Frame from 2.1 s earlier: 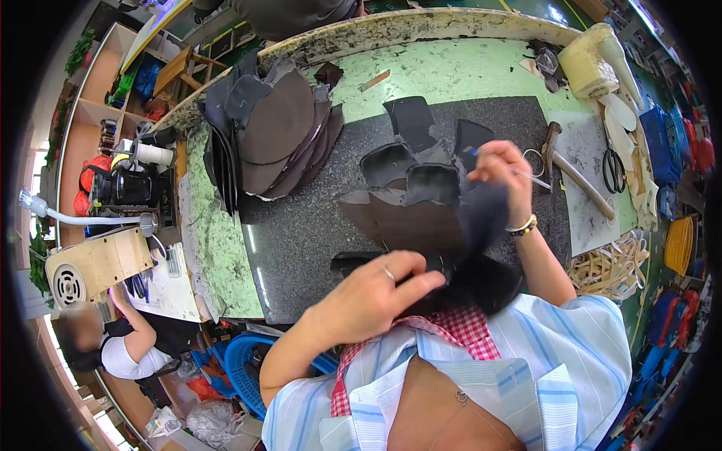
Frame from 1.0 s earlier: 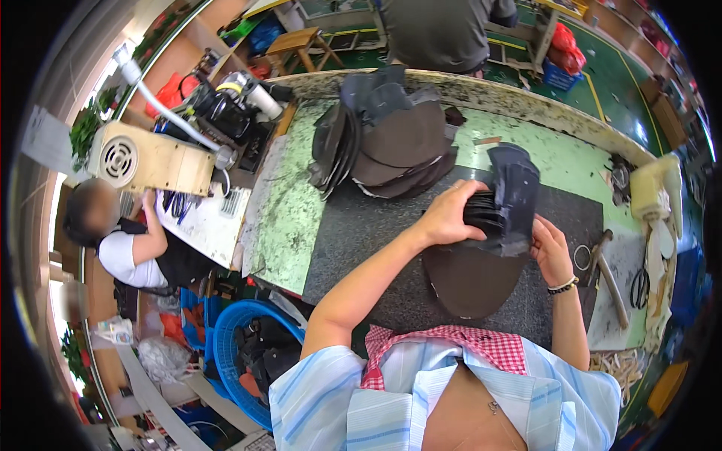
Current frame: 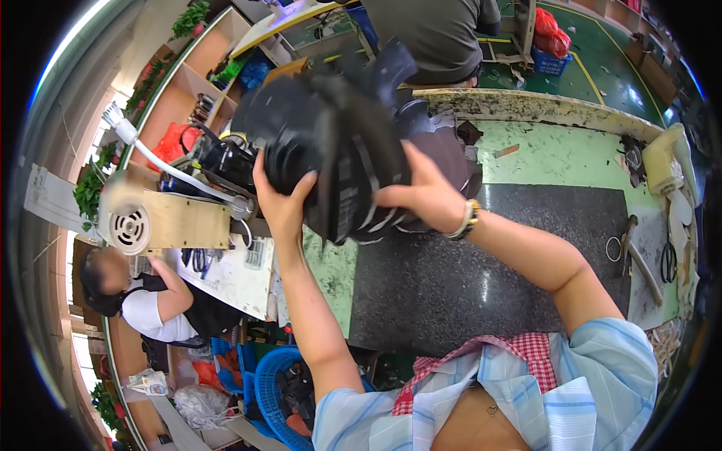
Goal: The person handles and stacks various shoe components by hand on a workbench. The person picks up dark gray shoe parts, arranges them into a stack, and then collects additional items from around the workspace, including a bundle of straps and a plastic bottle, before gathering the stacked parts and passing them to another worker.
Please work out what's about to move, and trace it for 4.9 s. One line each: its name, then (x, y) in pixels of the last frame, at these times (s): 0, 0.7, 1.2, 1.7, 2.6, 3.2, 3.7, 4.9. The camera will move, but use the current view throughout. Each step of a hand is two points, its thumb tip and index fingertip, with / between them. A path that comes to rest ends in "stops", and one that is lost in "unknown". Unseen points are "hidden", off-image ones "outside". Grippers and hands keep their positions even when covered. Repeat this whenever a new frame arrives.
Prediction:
stack of dark shoe uppers: (322, 152) (381, 135) (394, 111) (465, 153) (396, 153) (400, 179) (418, 354) (270, 429)
small stack of black shoe uppers: (372, 169) (390, 174) hidden hidden hidden hidden hidden hidden
large pile of brown shoe uppers: (440, 152) (440, 152) (440, 152) (440, 152) (431, 182) (419, 194) (439, 331) (290, 424)
left hand: (319, 172)/(279, 145) (394, 218)/(350, 170) (476, 208)/(402, 146) (450, 158)/(411, 148) (371, 163)/(344, 164) (368, 197)/(345, 197) (444, 405)/(381, 407) (267, 446)/(231, 436)
right hand: (383, 193)/(379, 146) (387, 190)/(383, 144) (471, 180)/(434, 120) (498, 153)/(496, 154) (464, 158)/(474, 175) (454, 185)/(447, 181) (472, 272)/(461, 277) (299, 411)/(295, 408)

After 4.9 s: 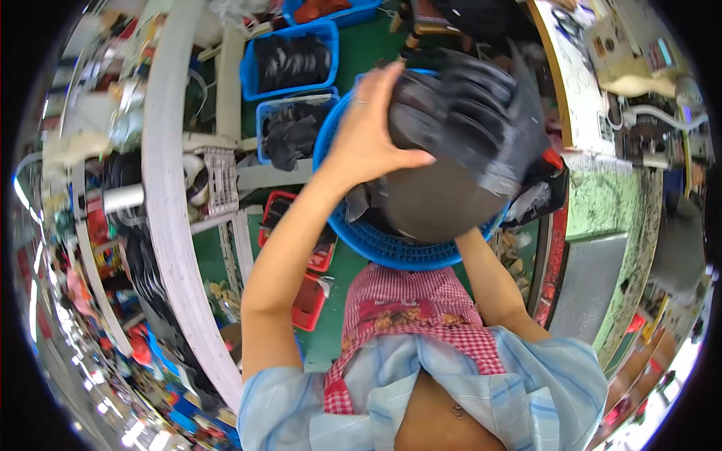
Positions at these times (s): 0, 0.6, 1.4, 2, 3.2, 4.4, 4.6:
stack of dark shoe uppers: (457, 152) (406, 120) (435, 147) hidden hidden hidden hidden
large pile of brown shoe uppers: (451, 169) (390, 137) hidden hidden hidden hidden hidden
wooden-handled hammer: (550, 397) (550, 397) (550, 397) (528, 410) (536, 423) stops
left hand: (422, 155)/(394, 69) (384, 132)/(365, 92) (441, 197)/(433, 199) (578, 357)/(577, 355) (598, 391)/(590, 392) (617, 284)/(631, 279) (621, 274)/(624, 274)
right hand: (451, 163)/(437, 148) (384, 185)/(389, 162) (532, 368)/(534, 369) (527, 404)/(531, 407) (582, 411)/(579, 412) (554, 425)/(555, 420) (572, 383)/(577, 384)

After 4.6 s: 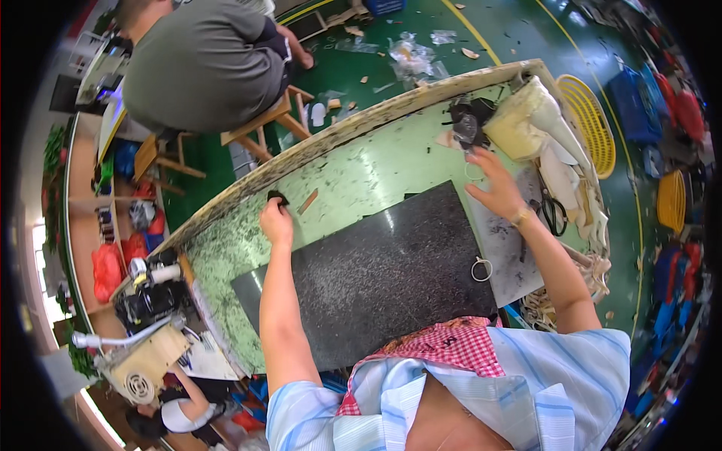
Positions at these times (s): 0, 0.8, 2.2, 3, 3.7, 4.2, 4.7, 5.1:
bunch of dark brown scraps: (468, 122) (468, 122) (438, 232) (424, 230) stops
small dark brown leather scrap: (278, 198) (406, 214) (409, 241) (402, 232) hidden hidden hidden hidden
black leather piece: (485, 108) (485, 108) (485, 108) (389, 169) (399, 172) (481, 117) (364, 192) (361, 208)
beige paper scrap: (447, 139) (447, 139) (447, 139) (376, 203) (337, 212) (292, 214) stops
left hand: (282, 205)/(280, 195) (411, 211)/(411, 200) (418, 260)/(407, 225) (384, 228)/(373, 211) (333, 218)/(328, 209) (338, 200)/(336, 191) (288, 239)/(286, 237) (276, 259)/(265, 253)
right hand: (478, 174)/(479, 152) (499, 176)/(517, 153) (531, 149)/(531, 147) (400, 158)/(390, 147) (407, 177)/(403, 170) (490, 114)/(490, 104) (376, 184)/(361, 177) (370, 192)/(370, 191)

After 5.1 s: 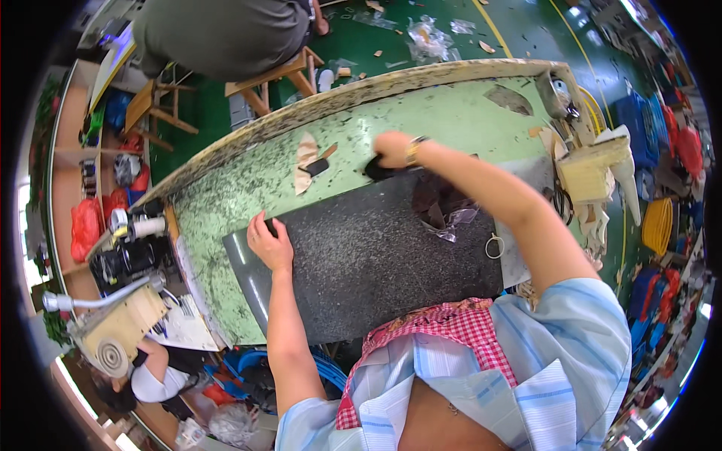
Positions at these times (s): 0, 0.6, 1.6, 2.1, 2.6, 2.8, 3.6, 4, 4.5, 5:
black leather piece: (380, 169) (285, 183) (262, 214) (214, 190) (205, 276) (225, 304) (243, 333) (241, 332) (406, 327) (443, 254)
beige paper scrap: (305, 163) (271, 187) hidden hidden hidden hidden hidden hidden hidden hidden
left hand: (274, 220)/(262, 212) (270, 223)/(251, 214) (219, 280)/(207, 271) (215, 281)/(202, 275) (210, 300)/(200, 295) (206, 332)/(198, 328) (218, 349)/(209, 346) (226, 350)/(216, 346) (273, 323)/(262, 313) (404, 236)/(403, 213)
right hand: (384, 158)/(383, 157) (298, 171)/(295, 161) (276, 210)/(274, 202) (221, 178)/(218, 172) (223, 276)/(219, 274) (234, 295)/(224, 302) (259, 331)/(258, 330) (263, 331)/(261, 328) (406, 305)/(393, 309) (449, 250)/(446, 242)

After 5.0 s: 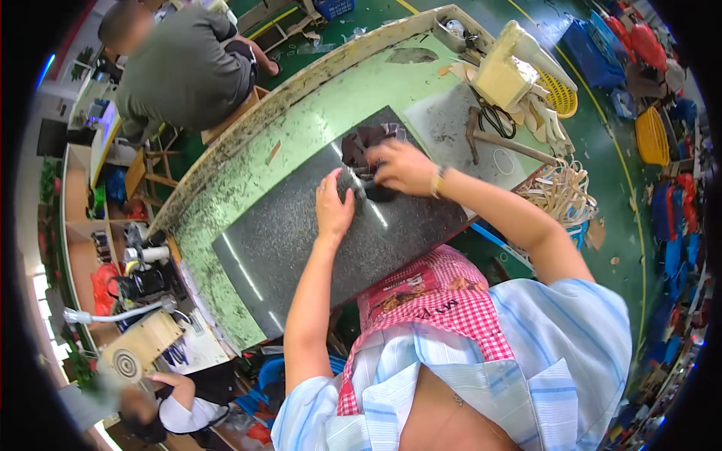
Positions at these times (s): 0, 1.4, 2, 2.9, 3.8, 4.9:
yellowish plastic glue bottle: (513, 70) (513, 70) (513, 70) (513, 70) (513, 70) (351, 144)
blue basket of beige straps: (558, 201) (558, 201) (549, 204) (572, 203) (563, 182) (563, 182)
bunch of dark brown scraps: (368, 149) (503, 278) (489, 284) hidden hidden hidden
left hand: (347, 190)/(338, 169) (471, 251)/(471, 241) (492, 226)/(490, 225) (556, 215)/(544, 214) (513, 186)/(524, 167) (349, 233)/(302, 211)
right hand: (390, 188)/(384, 182) (504, 279)/(505, 283) (492, 283)/(488, 284) (560, 246)/(560, 247) (522, 233)/(523, 245) (388, 116)/(376, 98)

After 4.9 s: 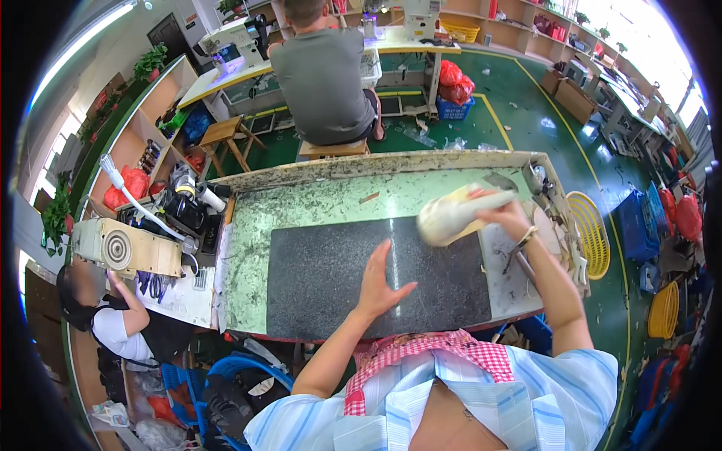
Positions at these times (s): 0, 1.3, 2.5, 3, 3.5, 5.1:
black scissors: (543, 256) (543, 256) (543, 256) (535, 248) (508, 248) (199, 262)
yellowish plastic glue bottle: (457, 216) (521, 170) (531, 177) stops
left hand: (410, 282)/(389, 245) (405, 276)/(380, 250) (346, 278)/(333, 253) (360, 272)/(350, 248) (358, 286)/(343, 263) (279, 275)/(268, 258)
right hand: (482, 213)/(479, 198) (553, 179)/(546, 177) (488, 322)/(493, 319) (532, 258)/(543, 247) (514, 252)/(513, 244) (140, 386)/(117, 396)

